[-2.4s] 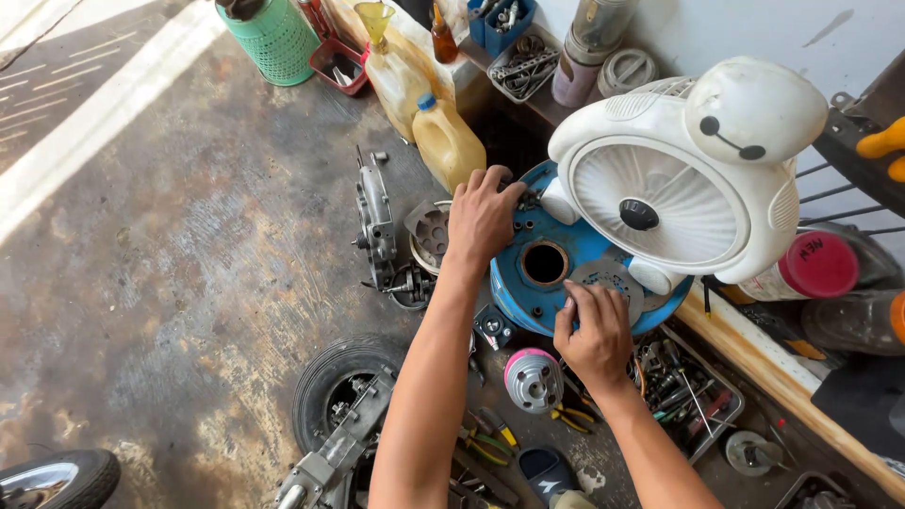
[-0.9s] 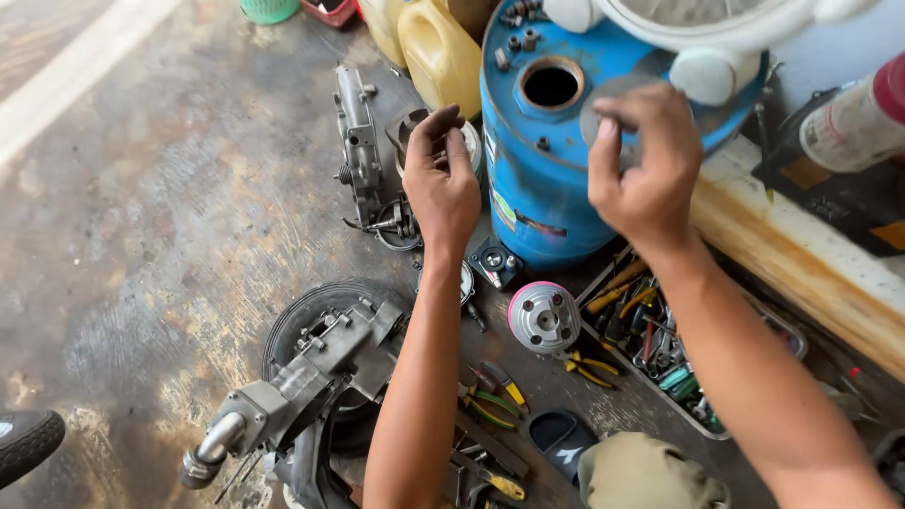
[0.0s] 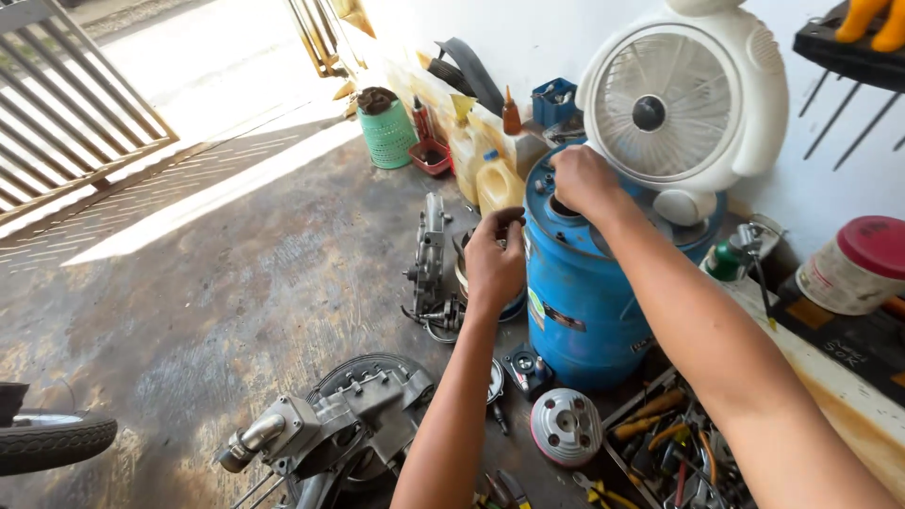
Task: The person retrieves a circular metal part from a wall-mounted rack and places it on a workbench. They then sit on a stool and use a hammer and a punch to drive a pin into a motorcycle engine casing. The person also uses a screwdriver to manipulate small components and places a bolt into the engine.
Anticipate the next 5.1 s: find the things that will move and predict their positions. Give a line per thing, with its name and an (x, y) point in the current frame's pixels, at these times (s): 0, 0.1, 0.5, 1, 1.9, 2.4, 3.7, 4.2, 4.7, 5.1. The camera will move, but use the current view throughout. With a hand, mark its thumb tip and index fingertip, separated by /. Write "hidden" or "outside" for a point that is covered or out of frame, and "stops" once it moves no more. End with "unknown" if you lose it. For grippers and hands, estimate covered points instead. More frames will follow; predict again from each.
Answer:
small metal threaded bushing: hidden hidden (554, 311) (515, 446) (438, 389) (469, 394) (447, 388) stops
left hand: (514, 224)/(520, 209) (511, 224)/(515, 209) (513, 315)/(516, 289) (503, 459)/(505, 441) (371, 398)/(376, 384) (425, 383)/(424, 341) (419, 384)/(422, 350) stops
right hand: (560, 176)/(557, 172) (567, 174)/(561, 175) (571, 304)/(558, 290) (528, 462)/(532, 424) (444, 396)/(437, 381) (454, 398)/(460, 388) (438, 387)/(440, 386) (436, 387)/(441, 386) (447, 382)/(446, 396) (439, 384)/(441, 385)

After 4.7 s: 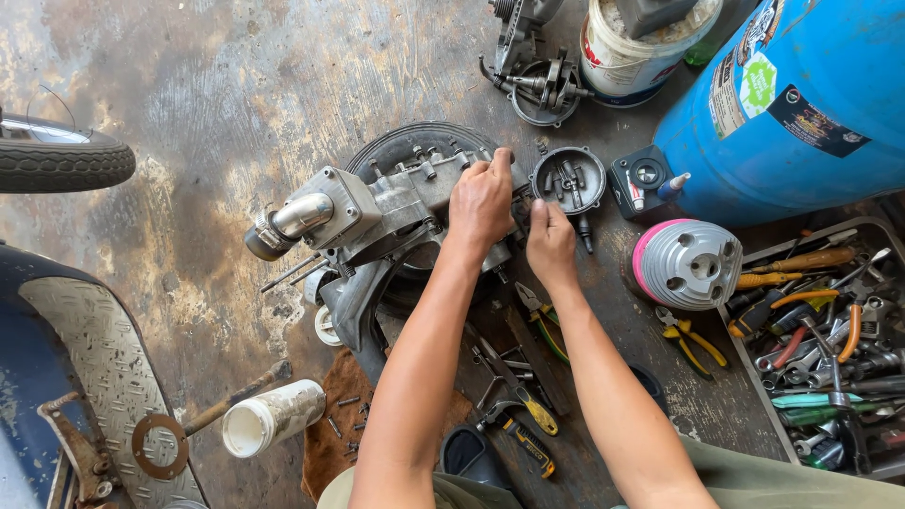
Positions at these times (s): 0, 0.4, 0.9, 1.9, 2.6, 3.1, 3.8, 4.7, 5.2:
left hand: (496, 200)/(505, 161) (501, 200)/(507, 163) (496, 200)/(508, 162) (497, 200)/(505, 167) (504, 207)/(501, 167) (502, 218)/(500, 142) (492, 203)/(505, 156) (494, 203)/(504, 156) (501, 207)/(502, 157)
right hand: (538, 202)/(530, 220) (525, 204)/(525, 205) (519, 212)/(528, 201) (529, 203)/(522, 210) (523, 210)/(526, 207) (515, 218)/(527, 205) (523, 199)/(519, 204) (534, 194)/(523, 213) (514, 204)/(527, 196)

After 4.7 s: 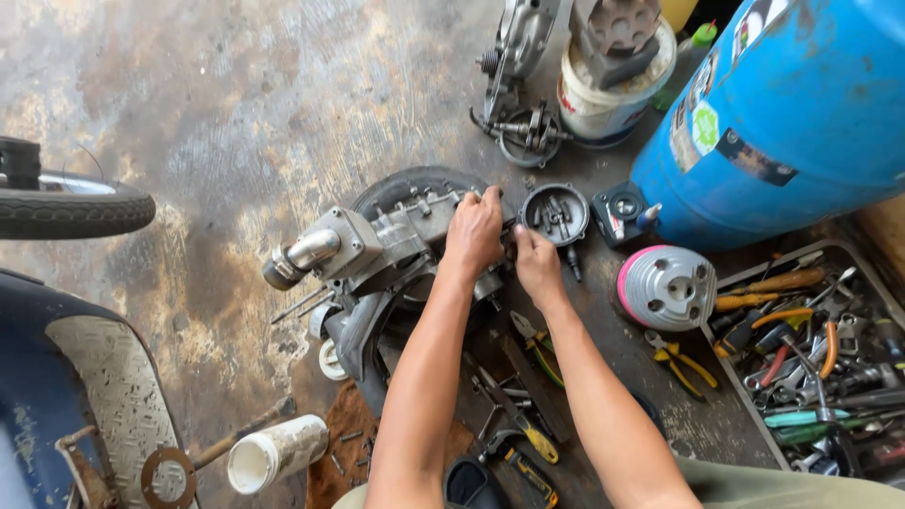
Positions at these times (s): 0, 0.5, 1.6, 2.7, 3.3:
small metal threaded bushing: hidden (521, 238) (521, 235) (796, 105) outside
left hand: (487, 238)/(494, 196) (494, 242)/(493, 196) (499, 241)/(494, 198) (714, 43)/(704, 18) outside
right hand: (523, 229)/(514, 247) (505, 239)/(517, 231) (508, 238)/(514, 233) (769, 102)/(787, 86) outside

